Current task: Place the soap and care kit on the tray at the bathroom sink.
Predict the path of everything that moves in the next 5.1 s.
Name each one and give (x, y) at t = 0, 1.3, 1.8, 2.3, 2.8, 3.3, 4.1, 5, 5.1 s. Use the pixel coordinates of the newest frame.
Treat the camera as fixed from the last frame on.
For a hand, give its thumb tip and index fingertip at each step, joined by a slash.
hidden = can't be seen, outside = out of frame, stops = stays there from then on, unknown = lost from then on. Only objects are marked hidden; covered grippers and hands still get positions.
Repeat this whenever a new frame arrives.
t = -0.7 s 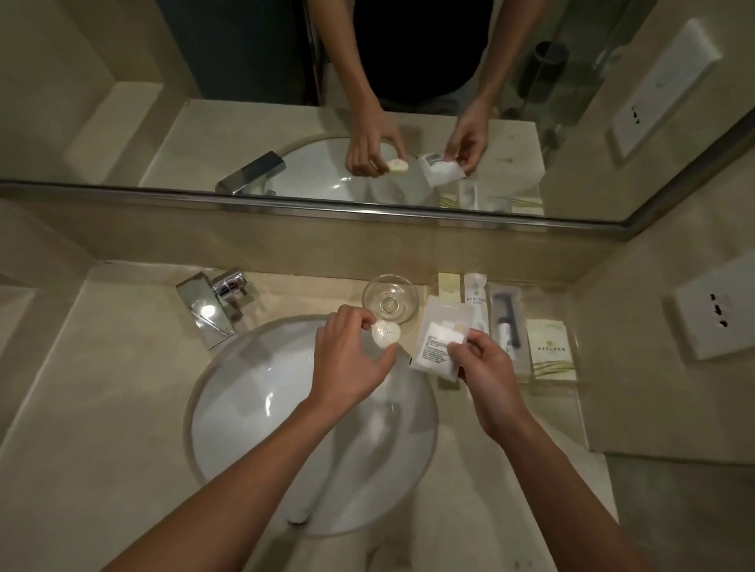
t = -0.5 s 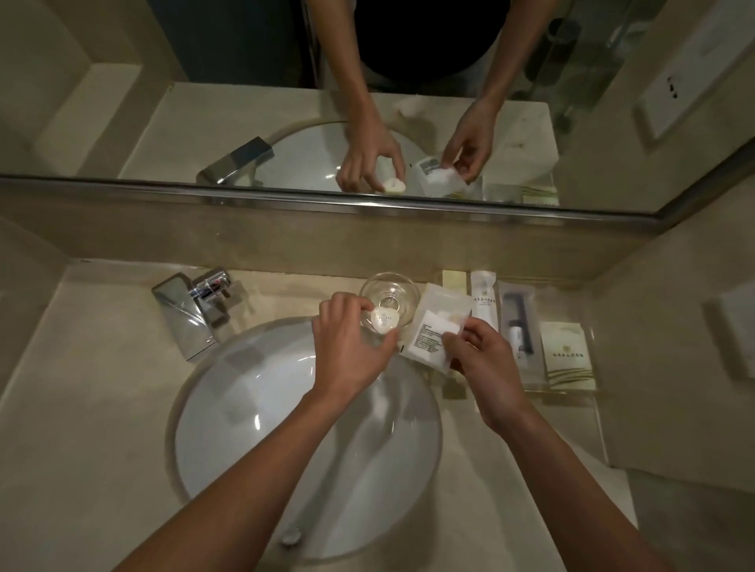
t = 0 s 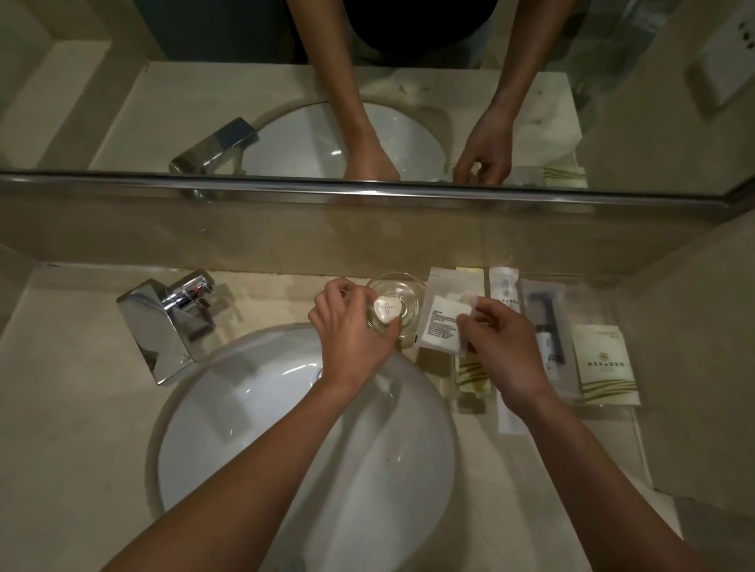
translucent white care kit packet: (448, 311) (456, 312) (459, 315) (475, 312) (531, 323) (612, 322) (599, 313) stops
left hand: (396, 320)/(374, 304) (400, 318)/(383, 298) (408, 311)/(398, 289) (488, 327)/(487, 315) (515, 311)/(519, 325) (578, 323)/(581, 305) (584, 356)/(594, 342) (582, 358)/(590, 326) (582, 358)/(592, 327)
right hand: (460, 319)/(454, 306) (467, 319)/(465, 304) (471, 321)/(469, 304) (494, 319)/(476, 301) (549, 347)/(549, 319) (628, 350)/(629, 321) (616, 341)/(619, 319) (588, 377)/(615, 348) (592, 382)/(619, 353)

